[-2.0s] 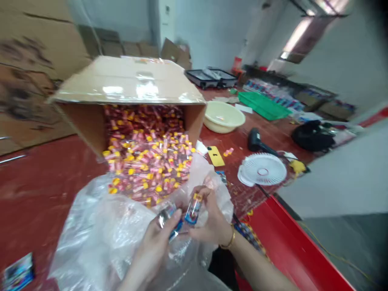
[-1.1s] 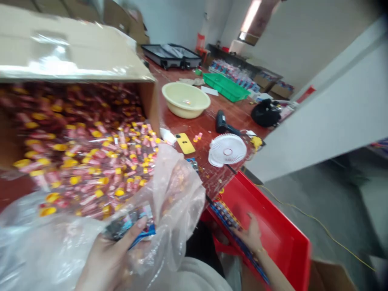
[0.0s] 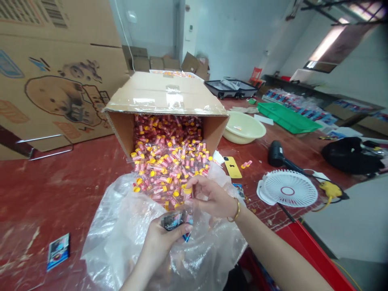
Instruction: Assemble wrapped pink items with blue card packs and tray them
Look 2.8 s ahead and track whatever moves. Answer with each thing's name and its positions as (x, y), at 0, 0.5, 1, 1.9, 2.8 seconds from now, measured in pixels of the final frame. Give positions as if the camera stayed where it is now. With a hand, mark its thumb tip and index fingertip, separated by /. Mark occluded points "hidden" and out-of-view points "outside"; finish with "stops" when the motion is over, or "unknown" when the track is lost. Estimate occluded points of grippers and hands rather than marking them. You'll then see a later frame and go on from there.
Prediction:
stack of blue printed sleeves: (176, 221) (178, 225) (179, 222) (181, 227) (184, 230)
pink tube with yellow cap: (188, 195) (191, 196) (200, 196) (202, 209) (194, 200)
left hand: (192, 223)/(188, 219) (193, 224)/(191, 225) (188, 210)/(191, 217) (195, 226)/(192, 221) (198, 224)/(196, 226)
right hand: (188, 202)/(188, 190) (191, 202)/(194, 190) (197, 202)/(201, 194) (189, 212)/(196, 213) (188, 196)/(195, 195)

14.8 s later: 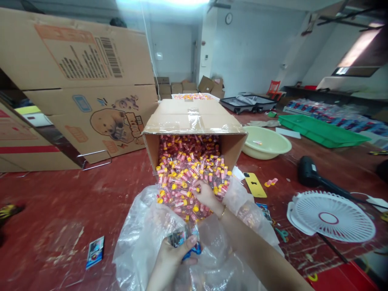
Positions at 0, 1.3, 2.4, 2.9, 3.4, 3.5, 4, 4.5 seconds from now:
stack of blue printed sleeves: (184, 242) (209, 245) (230, 258) (231, 261) (231, 263) (219, 254) (199, 246) (203, 244)
pink tube with yellow cap: (195, 189) (221, 240) outside outside hidden hidden hidden hidden
pink tube with yellow cap: hidden hidden hidden hidden hidden hidden (220, 194) (223, 212)
left hand: (196, 235)/(195, 241) (220, 234)/(221, 239) (247, 258)/(238, 245) unknown
right hand: (192, 188)/(196, 186) (226, 238)/(225, 230) outside outside (320, 289)/(336, 282) (261, 235)/(260, 229) (216, 201)/(215, 195) (226, 219)/(228, 212)

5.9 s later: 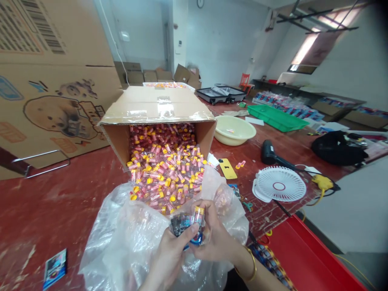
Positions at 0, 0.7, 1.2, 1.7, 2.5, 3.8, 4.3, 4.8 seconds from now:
stack of blue printed sleeves: (183, 226) (187, 227) (190, 225) (193, 223) (172, 229) (178, 227) (185, 238) (205, 239)
pink tube with yellow cap: (198, 220) (208, 223) outside hidden hidden hidden hidden hidden
pink tube with yellow cap: hidden hidden hidden hidden (182, 185) (192, 221) (269, 232) outside
right hand: (192, 246)/(196, 214) (202, 246)/(210, 213) outside outside (184, 189)/(185, 179) (187, 247)/(190, 211) (263, 245)/(272, 226) outside

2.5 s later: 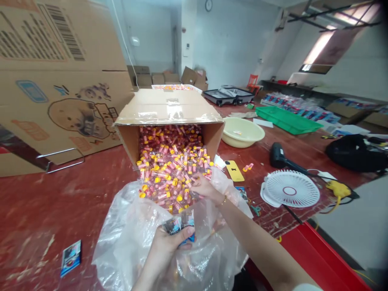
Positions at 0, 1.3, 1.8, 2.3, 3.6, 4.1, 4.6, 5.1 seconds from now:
stack of blue printed sleeves: (181, 226) (187, 225) (193, 236) (213, 238) (173, 224) (178, 227) (186, 233) (188, 232)
pink tube with yellow cap: (190, 185) (200, 220) (280, 237) outside hidden hidden hidden hidden
pink tube with yellow cap: hidden hidden hidden hidden hidden (202, 178) (199, 202) (201, 201)
left hand: (194, 225)/(190, 226) (202, 217)/(202, 215) (209, 234)/(203, 221) (228, 240)/(220, 227) (181, 215)/(183, 215) (192, 223)/(190, 226) (202, 234)/(196, 232) (204, 236)/(198, 234)
right hand: (191, 189)/(192, 179) (195, 245)/(198, 210) (272, 250)/(283, 231) outside (190, 181)/(187, 178) (196, 180)/(196, 174) (194, 213)/(193, 201) (197, 208)/(203, 202)

